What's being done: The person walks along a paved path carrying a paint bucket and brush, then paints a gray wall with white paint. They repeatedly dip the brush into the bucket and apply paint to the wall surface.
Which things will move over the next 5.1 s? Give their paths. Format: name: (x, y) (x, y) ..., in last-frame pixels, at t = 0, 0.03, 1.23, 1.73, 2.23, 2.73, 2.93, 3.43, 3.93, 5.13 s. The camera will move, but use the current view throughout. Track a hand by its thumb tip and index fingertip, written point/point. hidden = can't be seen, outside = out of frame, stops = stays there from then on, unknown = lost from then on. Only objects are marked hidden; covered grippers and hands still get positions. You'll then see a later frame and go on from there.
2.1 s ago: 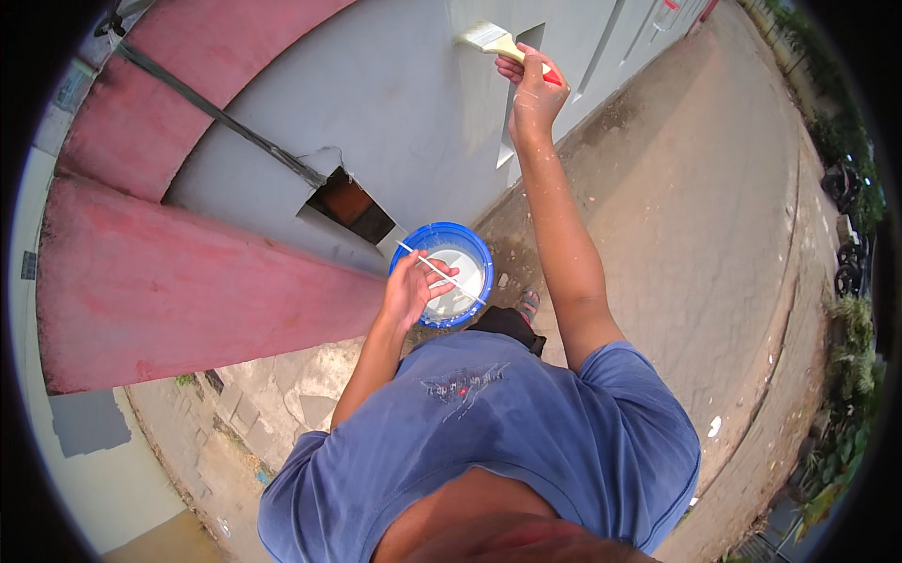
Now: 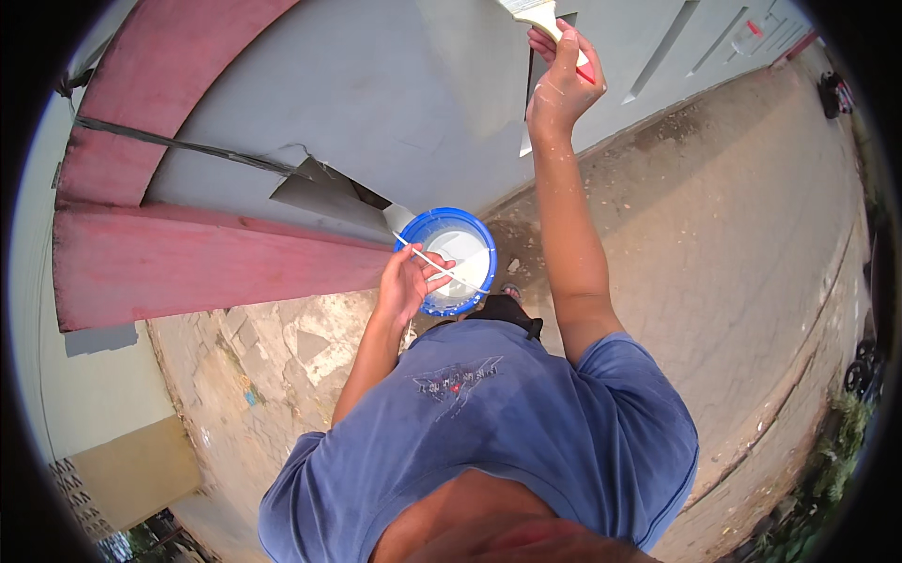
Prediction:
blue paint bucket: (447, 262) (449, 262) (465, 260) (458, 270) (434, 269) (393, 270) (387, 272) (398, 276) (391, 284) (414, 293)
paintbrush with red-tipped cream handle: (545, 23) (555, 13) (519, 99) (513, 133) (511, 11) (524, 72) (537, 36) (503, 107) (505, 159) (520, 100)
left hand: (405, 244)/(421, 247) (407, 243)/(423, 246) (422, 249)/(438, 249) (413, 253)/(430, 255) (400, 244)/(415, 250) (370, 246)/(385, 252) (367, 247)/(382, 253) (370, 253)/(387, 259) (367, 259)/(385, 263) (364, 284)/(383, 282)
right hand: (557, 57)/(546, 50) (568, 43)/(554, 36) (533, 102)/(524, 97) (527, 130)/(518, 125) (543, 39)/(527, 29) (539, 90)/(532, 79) (553, 60)/(537, 46) (520, 114)/(513, 108) (522, 160)/(518, 154) (530, 106)/(525, 102)

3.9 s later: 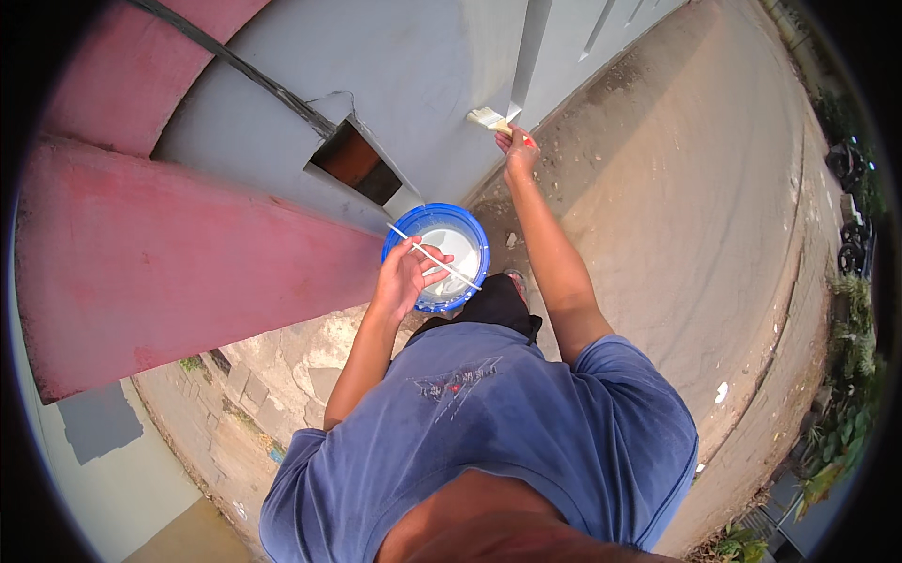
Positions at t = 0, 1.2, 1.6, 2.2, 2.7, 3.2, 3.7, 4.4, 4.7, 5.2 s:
blue paint bucket: (437, 258) (460, 262) (459, 258) (453, 257) stops
paintbrush with red-tipped cream handle: (500, 127) (500, 72) (474, 70) (469, 122) (449, 70) (426, 15) (452, 94) outside outside outside
left hand: (406, 236)/(423, 239) (408, 265)/(425, 260) (410, 264)/(426, 258) stops
right hand: (517, 124)/(510, 120) (511, 75)/(504, 74) (481, 66)/(476, 66) (473, 113)/(469, 114) (466, 77)/(458, 74) (442, 22)/(431, 21) (458, 84)/(450, 85) outside outside outside

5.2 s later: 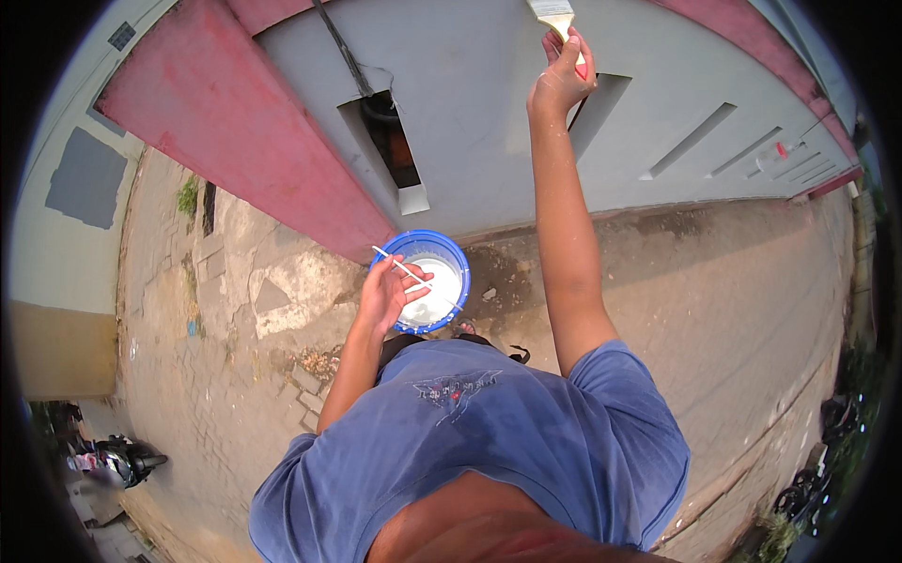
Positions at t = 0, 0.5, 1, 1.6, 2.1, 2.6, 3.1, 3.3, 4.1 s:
blue paint bucket: (420, 281) (420, 281) (417, 280) (375, 283) (314, 279) (281, 277) (268, 275) (270, 275) (279, 273)
paintbrush with red-tipped cream handle: (561, 28) (543, 87) (539, 164) (565, 165) (400, 237) (327, 242) hidden hidden hidden
left hand: (386, 255)/(403, 258) (386, 255)/(404, 259) (378, 257)/(397, 259) (352, 254)/(375, 253) (306, 254)/(326, 249) (263, 242)/(291, 236) (248, 238)/(276, 230) (250, 238)/(280, 230) (259, 238)/(288, 230)
right hand: (574, 46)/(565, 37) (553, 95)/(545, 90) (547, 159)/(542, 158) (575, 167)/(574, 163) (413, 226)/(412, 229) (327, 252)/(326, 246) (288, 253)/(290, 254) (298, 251)/(299, 255) (328, 249)/(331, 247)

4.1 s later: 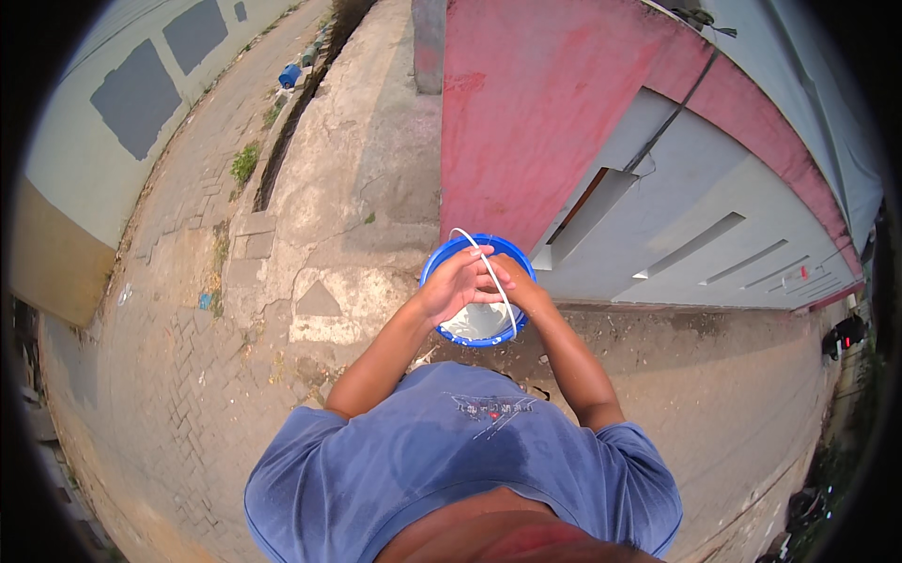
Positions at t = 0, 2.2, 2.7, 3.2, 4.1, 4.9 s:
blue paint bucket: (478, 290) (481, 307) (494, 305) (534, 299) (570, 292) (572, 297)
paintbrush with red-tipped cream handle: hidden hidden (515, 301) (546, 301) (601, 292) (713, 207)
left hand: (475, 248)/(497, 252) (480, 267)/(500, 272) (498, 266)/(515, 272) (531, 262)/(544, 268) (563, 253)/(572, 258) (559, 257)/(568, 264)
right hand: (480, 280)/(481, 279) (496, 306)/(494, 295) (511, 307)/(512, 298) (541, 303)/(542, 302) (621, 290)/(612, 289) (723, 221)/(719, 217)

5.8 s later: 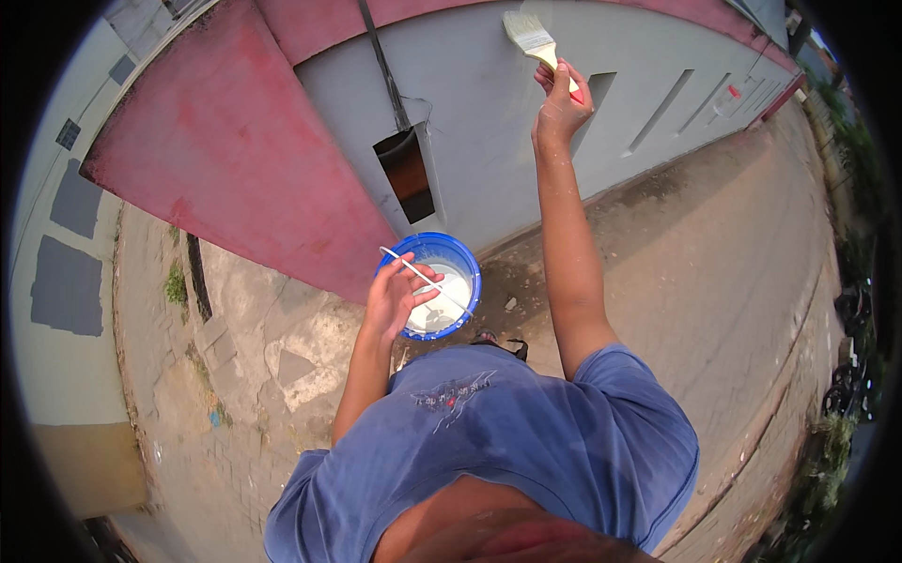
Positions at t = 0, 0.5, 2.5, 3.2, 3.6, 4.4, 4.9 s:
paintbrush with red-tipped cream handle: (544, 53) (545, 98) (553, 76) (544, 87) (561, 52) (539, 103) (526, 91)
right hand: (564, 70)/(559, 65) (557, 103)/(552, 101) (571, 92)/(565, 84) (560, 103)/(553, 96) (576, 71)/(567, 65) (557, 119)/(550, 113) (543, 111)/(535, 104)

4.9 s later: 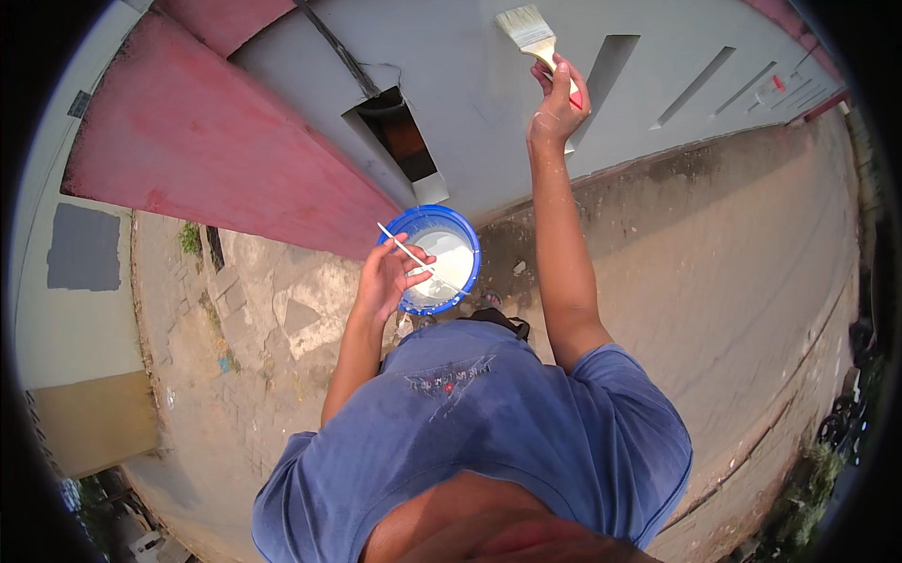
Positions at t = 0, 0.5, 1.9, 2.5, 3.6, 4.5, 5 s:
blue paint bucket: (428, 260) (433, 260) (441, 256) stops
paintbrush with red-tipped cream handle: (541, 51) (529, 116) (585, 2) (562, 1) (606, 12) (602, 6) (561, 14)
left hand: (388, 238)/(407, 235) (390, 240)/(409, 238) (396, 231)/(415, 229) (399, 232)/(417, 229) stops
right hand: (559, 75)/(551, 67) (539, 117)/(533, 114) (588, 6)/outside (571, 8)/outside (626, 26)/(616, 17) (609, 14)/(598, 5) (585, 14)/(575, 9)

